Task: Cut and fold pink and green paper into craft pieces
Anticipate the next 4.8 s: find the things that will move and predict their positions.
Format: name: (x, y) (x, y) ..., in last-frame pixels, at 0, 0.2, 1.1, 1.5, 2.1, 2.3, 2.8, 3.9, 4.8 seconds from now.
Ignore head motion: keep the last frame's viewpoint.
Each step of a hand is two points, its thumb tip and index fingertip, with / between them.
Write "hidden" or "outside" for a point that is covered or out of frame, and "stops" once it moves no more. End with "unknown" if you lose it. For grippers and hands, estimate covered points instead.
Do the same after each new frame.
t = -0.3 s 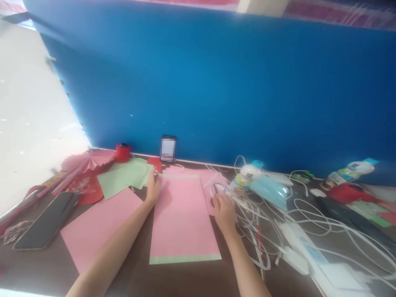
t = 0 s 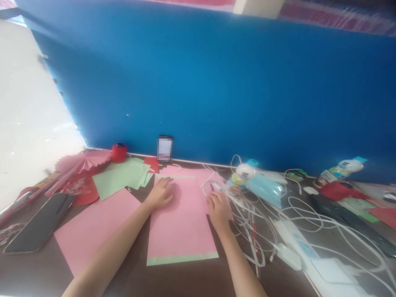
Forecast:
white marker pen: hidden hidden hidden hidden (197, 200) (201, 205) (211, 211) (197, 179) (202, 183)
small white pen cap: hidden hidden hidden hidden (188, 197) (191, 202) (190, 209) hidden hidden
thin white tape ring: (210, 189) (202, 190) (199, 179) stops
left hand: (171, 193)/(175, 183) (177, 203)/(179, 187) (173, 196)/(177, 194) (173, 198)/(178, 191) (180, 197)/(186, 190) (183, 203)/(186, 202) (189, 212)/(190, 204) (180, 201)/(184, 196) (179, 200)/(185, 194)
right hand: (209, 197)/(206, 196) (201, 200)/(200, 199) (217, 196)/(216, 184) (232, 203)/(231, 196) (199, 203)/(196, 198) (198, 199)/(199, 206) (206, 203)/(214, 216) (200, 182)/(194, 174) (195, 175)/(195, 183)

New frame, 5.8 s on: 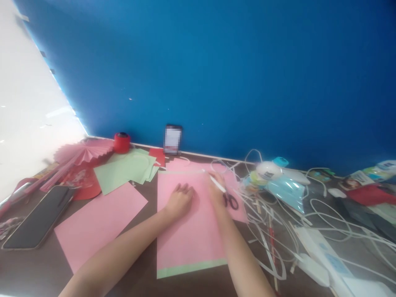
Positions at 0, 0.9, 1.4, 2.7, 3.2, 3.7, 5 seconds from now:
white marker pen: (215, 181) (210, 183) (208, 183) stops
right hand: (206, 175)/(204, 174) (201, 178)/(201, 175) (200, 177)/(200, 175) (195, 178)/(195, 180) (198, 177)/(197, 178) (196, 177)/(196, 176) (200, 173)/(194, 174)

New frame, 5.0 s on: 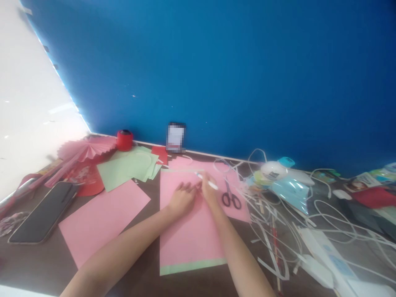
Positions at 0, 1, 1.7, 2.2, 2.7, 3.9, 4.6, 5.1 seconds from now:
white marker pen: (209, 181) (201, 183) (199, 176) (196, 176) (198, 177) (196, 179) (191, 180) (190, 181)
left hand: (192, 195)/(197, 189) (193, 199)/(200, 193) (198, 206)/(194, 210) (200, 211)/(192, 213) stops
right hand: (203, 172)/(198, 173) (192, 177)/(190, 176) (192, 171)/(191, 175) (190, 172)/(192, 180) (191, 171)/(192, 180) (190, 172)/(190, 179) (184, 175)/(186, 180) (183, 176)/(185, 182)

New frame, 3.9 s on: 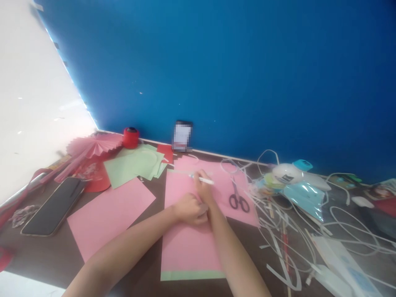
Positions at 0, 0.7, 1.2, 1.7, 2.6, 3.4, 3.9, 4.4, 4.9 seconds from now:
white marker pen: (202, 179) (197, 180) (196, 181) (199, 180) (197, 180) (193, 182) (190, 181) (187, 183) (195, 182)
left hand: (204, 212)/(198, 214) (205, 212)/(198, 214) (205, 213)/(197, 214) (205, 213)/(198, 213) (205, 213)/(200, 213) (207, 219)/(199, 218) stops
right hand: (196, 172)/(196, 179) (190, 174)/(192, 180) (189, 176)/(191, 182) (190, 175)/(190, 175) (188, 176)/(186, 176) (184, 177)/(184, 180) (182, 175)/(180, 177) (182, 181)/(178, 174) (185, 175)/(185, 174)

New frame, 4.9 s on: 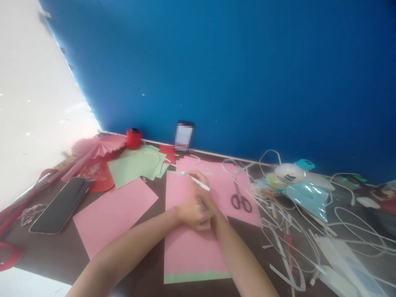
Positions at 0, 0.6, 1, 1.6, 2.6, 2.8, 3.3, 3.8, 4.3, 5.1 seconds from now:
pink paper sheet with green edge strips: (195, 224) (212, 212) (212, 211) (212, 211) (212, 211) (212, 211) (212, 211) (212, 204) (209, 194) (203, 188)
white marker pen: (197, 181) (215, 174) (199, 179) (199, 180) (200, 181) (199, 182) (215, 180) (257, 204) (240, 207) (218, 228)
left hand: (209, 220)/(202, 218) (208, 211)/(208, 207) (208, 209)/(211, 206) (208, 210)/(211, 207) (209, 210)/(212, 206) (208, 210)/(213, 206) (209, 210)/(213, 207) (211, 212)/(207, 195) (206, 202)/(201, 186) (200, 195)/(196, 177)
right hand: (188, 175)/(187, 174) (205, 169)/(203, 168) (191, 174)/(190, 174) (190, 175)/(188, 175) (191, 177)/(191, 179) (192, 178)/(191, 180) (207, 172)/(204, 173) (252, 191)/(243, 188) (233, 200)/(229, 195) (199, 218)/(204, 224)

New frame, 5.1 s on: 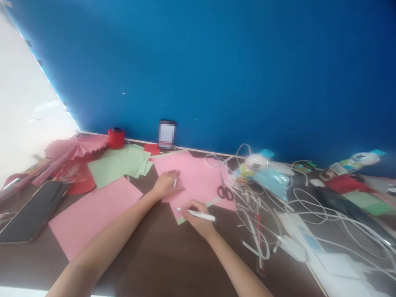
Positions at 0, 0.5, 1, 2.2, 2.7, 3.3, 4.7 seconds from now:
white marker pen: (198, 214) (198, 216) (198, 215) (203, 211) (203, 211) (208, 208) (211, 205)
left hand: (184, 188)/(180, 172) (184, 188)/(181, 176) (183, 188)/(180, 176) (183, 188)/(180, 180) stops
right hand: (181, 207)/(186, 213) (183, 208)/(192, 216) (183, 204)/(192, 213) (188, 201)/(195, 211) (188, 202)/(196, 211) (192, 199)/(200, 208) (196, 197)/(202, 205)

